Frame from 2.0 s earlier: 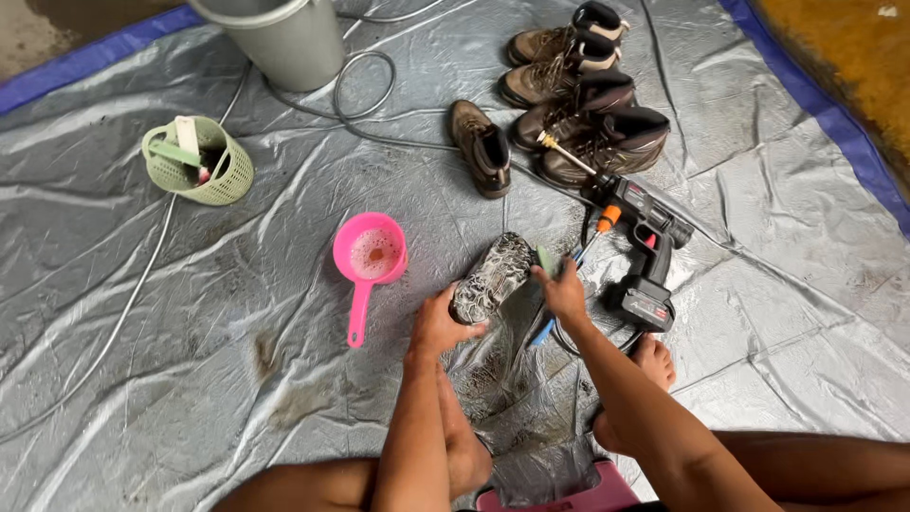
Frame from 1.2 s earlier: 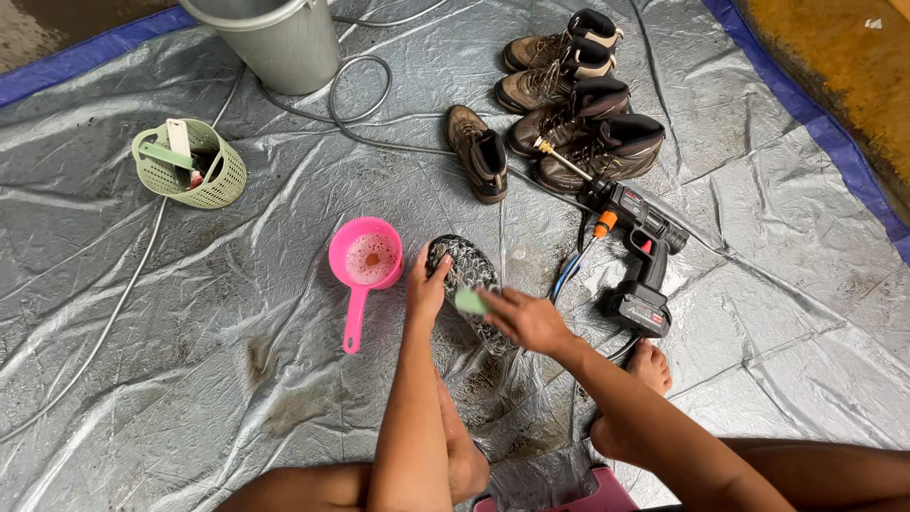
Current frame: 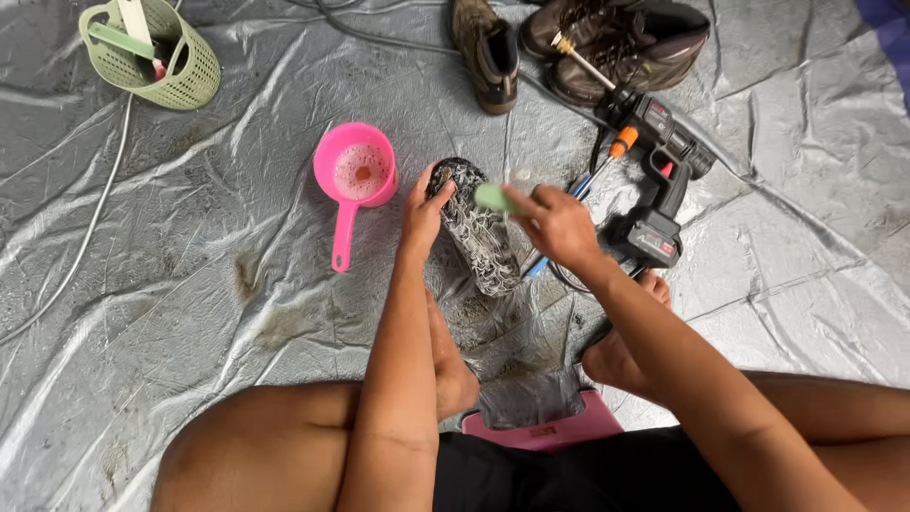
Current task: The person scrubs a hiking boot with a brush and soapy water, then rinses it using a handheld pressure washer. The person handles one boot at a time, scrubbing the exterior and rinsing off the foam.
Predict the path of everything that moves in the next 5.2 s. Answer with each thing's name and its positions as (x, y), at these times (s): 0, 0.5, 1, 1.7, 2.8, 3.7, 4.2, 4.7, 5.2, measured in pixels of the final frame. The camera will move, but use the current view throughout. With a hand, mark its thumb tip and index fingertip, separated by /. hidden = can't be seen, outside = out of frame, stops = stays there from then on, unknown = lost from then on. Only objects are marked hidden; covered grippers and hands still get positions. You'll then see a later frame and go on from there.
brown hiking boot: (475, 228) (480, 227) (484, 246) (488, 250) (491, 257) (499, 251) (503, 250) stops
green scrub brush: (499, 199) (493, 231) (483, 237) (490, 242) (484, 248) (504, 192) (505, 186) (494, 210) (499, 213)
left hand: (451, 181)/(435, 161) (445, 176)/(444, 161) (456, 184)/(454, 170) (462, 188)/(459, 170) (475, 192)/(473, 173) (479, 186)/(480, 181) (474, 183)/(482, 177) (496, 237)/(485, 179) (496, 233)/(488, 175)
right hand: (515, 215)/(505, 190) (511, 239)/(500, 225) (501, 239)/(481, 221) (504, 245)/(485, 232) (493, 250)/(487, 238) (517, 202)/(518, 184) (519, 195)/(515, 175) (498, 217)/(497, 195) (502, 224)/(495, 200)

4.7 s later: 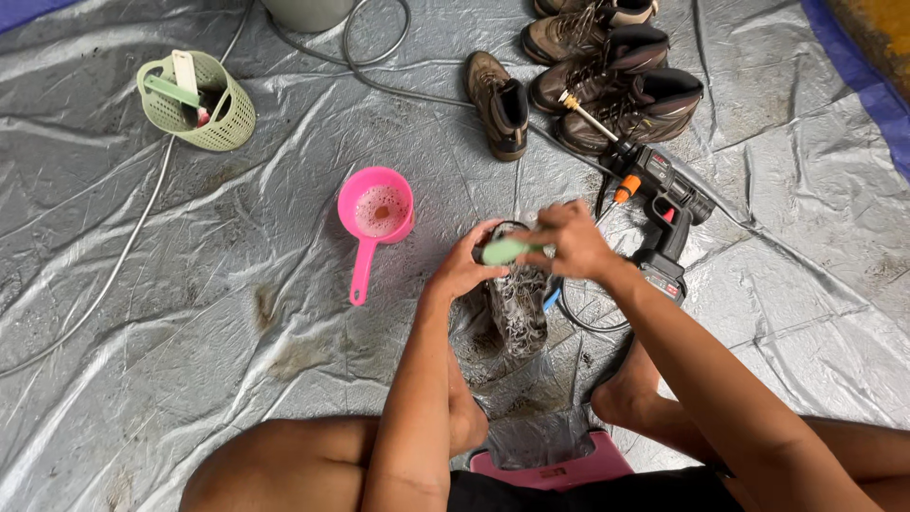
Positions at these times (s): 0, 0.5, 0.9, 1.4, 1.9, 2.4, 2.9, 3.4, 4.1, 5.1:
green scrub brush: (509, 250) (514, 253) (529, 219) (520, 226) (521, 211) (529, 227) (519, 233) (519, 235) (519, 251) (526, 273)
left hand: (510, 276)/(501, 221) (510, 272)/(503, 218) (503, 268)/(501, 213) (516, 286)/(491, 196) (518, 284)/(488, 190) (512, 272)/(497, 219) (509, 274)/(494, 221) (519, 274)/(507, 226) (511, 280)/(501, 235) (504, 280)/(495, 234)
right hand: (513, 257)/(512, 236) (516, 264)/(510, 241) (539, 231)/(540, 215) (528, 236)/(530, 220) (530, 225)/(525, 208) (533, 238)/(530, 216) (527, 251)/(527, 223) (536, 245)/(524, 228) (530, 259)/(514, 241) (538, 283)/(528, 272)

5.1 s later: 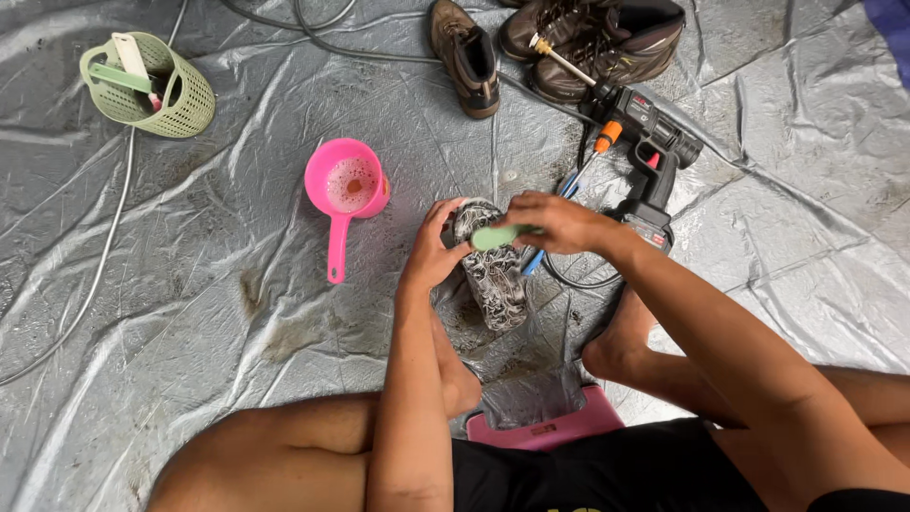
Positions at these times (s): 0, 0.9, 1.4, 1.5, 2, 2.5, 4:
brown hiking boot: (491, 267) (487, 268) (488, 269) (488, 268) (493, 273) (480, 210) (469, 207)
green scrub brush: (498, 236) (499, 252) (496, 237) (493, 246) (484, 227) (490, 183) (505, 189)
left hand: (478, 245)/(465, 198) (471, 236)/(460, 193) (471, 237)/(461, 194) (469, 238)/(459, 196) (482, 252)/(475, 205) (480, 215)/(471, 173) (474, 214)/(468, 178)
right hand: (511, 245)/(499, 235) (512, 259)/(496, 248) (504, 245)/(495, 234) (500, 254)/(490, 242) (489, 238)/(481, 223) (492, 198)/(486, 172) (506, 209)/(507, 184)

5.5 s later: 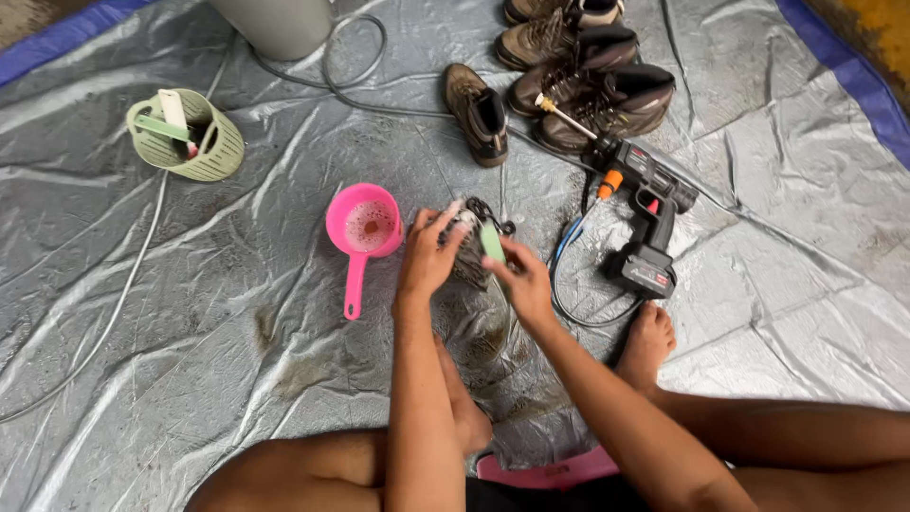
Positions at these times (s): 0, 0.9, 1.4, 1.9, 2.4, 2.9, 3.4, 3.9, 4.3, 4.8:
brown hiking boot: (468, 250) (476, 244) (472, 245) (478, 247) (481, 247) (482, 249) (482, 256) (476, 277) (477, 277) (476, 248)
green scrub brush: (492, 245) (501, 203) (487, 228) (499, 231) (508, 218) (506, 223) (516, 229) (487, 260) (486, 251) (476, 221)
left hand: (465, 231)/(459, 210) (475, 223)/(467, 208) (473, 226)/(466, 210) (470, 225)/(462, 209) (472, 230)/(463, 213) (466, 231)/(458, 214) (479, 233)/(465, 208) (485, 225)/(484, 215) (479, 228)/(484, 219) (506, 278)/(441, 249)
right hand: (475, 264)/(488, 240) (489, 214)/(499, 213) (471, 241)/(481, 238) (489, 238)/(495, 251) (500, 221)/(502, 235) (501, 225)/(499, 242) (503, 248)/(513, 223) (495, 263)/(488, 247) (494, 259)/(486, 237) (477, 235)/(476, 209)

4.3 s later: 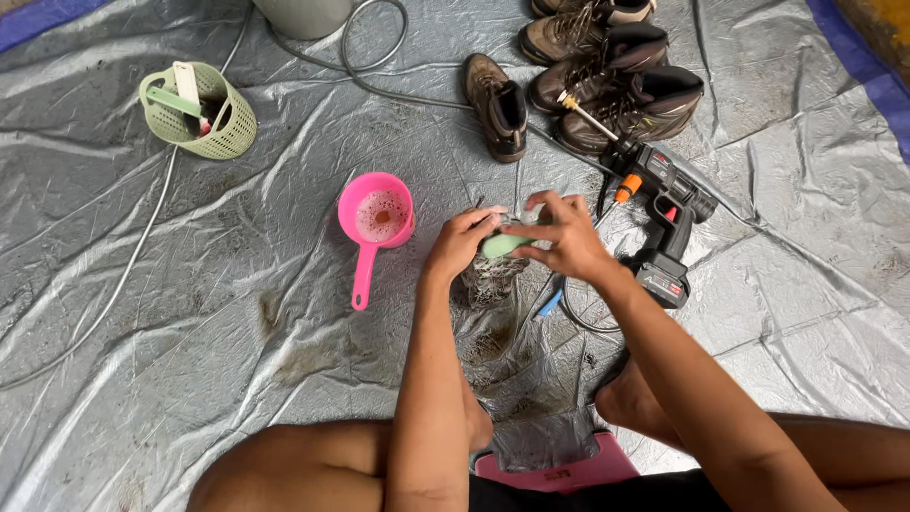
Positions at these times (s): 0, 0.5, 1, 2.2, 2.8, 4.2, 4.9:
brown hiking boot: (492, 270) (490, 240) (510, 225) (502, 226) (502, 233) (483, 226) (527, 219)
green scrub brush: (505, 245) (496, 213) (508, 205) (530, 229) (512, 265) (548, 254) (548, 254)
left hand: (498, 221)/(503, 212) (518, 273)/(456, 239) (521, 275)/(485, 227) (513, 274)/(475, 238) (515, 275)/(475, 241) (501, 269)/(459, 239) (539, 263)/(499, 228)
right hand: (512, 253)/(505, 230) (494, 227)/(495, 200) (520, 217)/(517, 194) (533, 242)/(543, 232) (518, 276)/(509, 257) (566, 235)/(576, 237) (641, 247)/(661, 239)

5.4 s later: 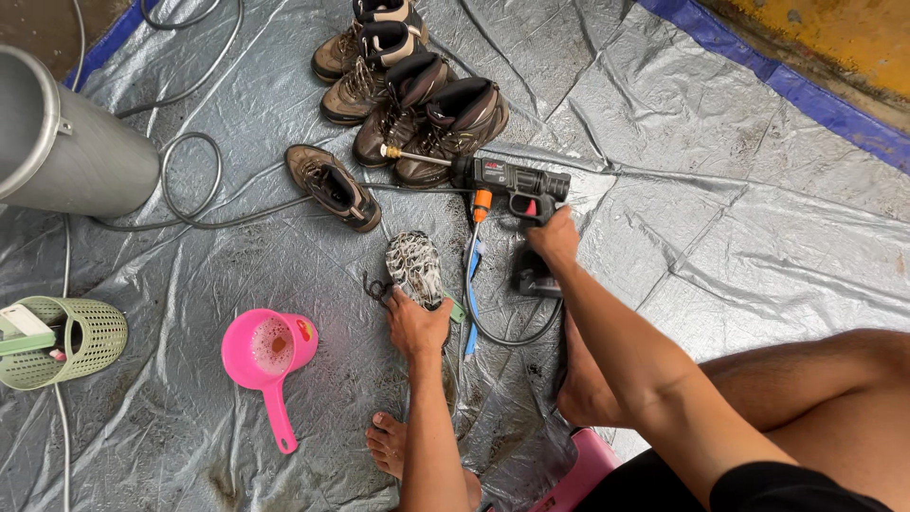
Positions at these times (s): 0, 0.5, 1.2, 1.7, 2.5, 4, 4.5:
brown hiking boot: (414, 270) (393, 280) (358, 311) (360, 313) (366, 315) (367, 274) (367, 280)
black cordless pressure washer gun: (519, 182) (477, 206) (418, 305) (469, 276) (433, 265) (385, 341) (405, 300)
left hand: (447, 303)/(396, 289) (428, 315)/(376, 304) (402, 333)/(341, 337) (405, 342)/(344, 340) (414, 340)/(341, 343) (393, 312)/(340, 295) (394, 309)/(345, 289)
right hand: (530, 230)/(558, 215) (481, 252)/(488, 240) (485, 302)/(497, 261) (536, 281)/(541, 249) (505, 264)/(530, 240) (473, 314)/(485, 292) (482, 275)/(483, 264)

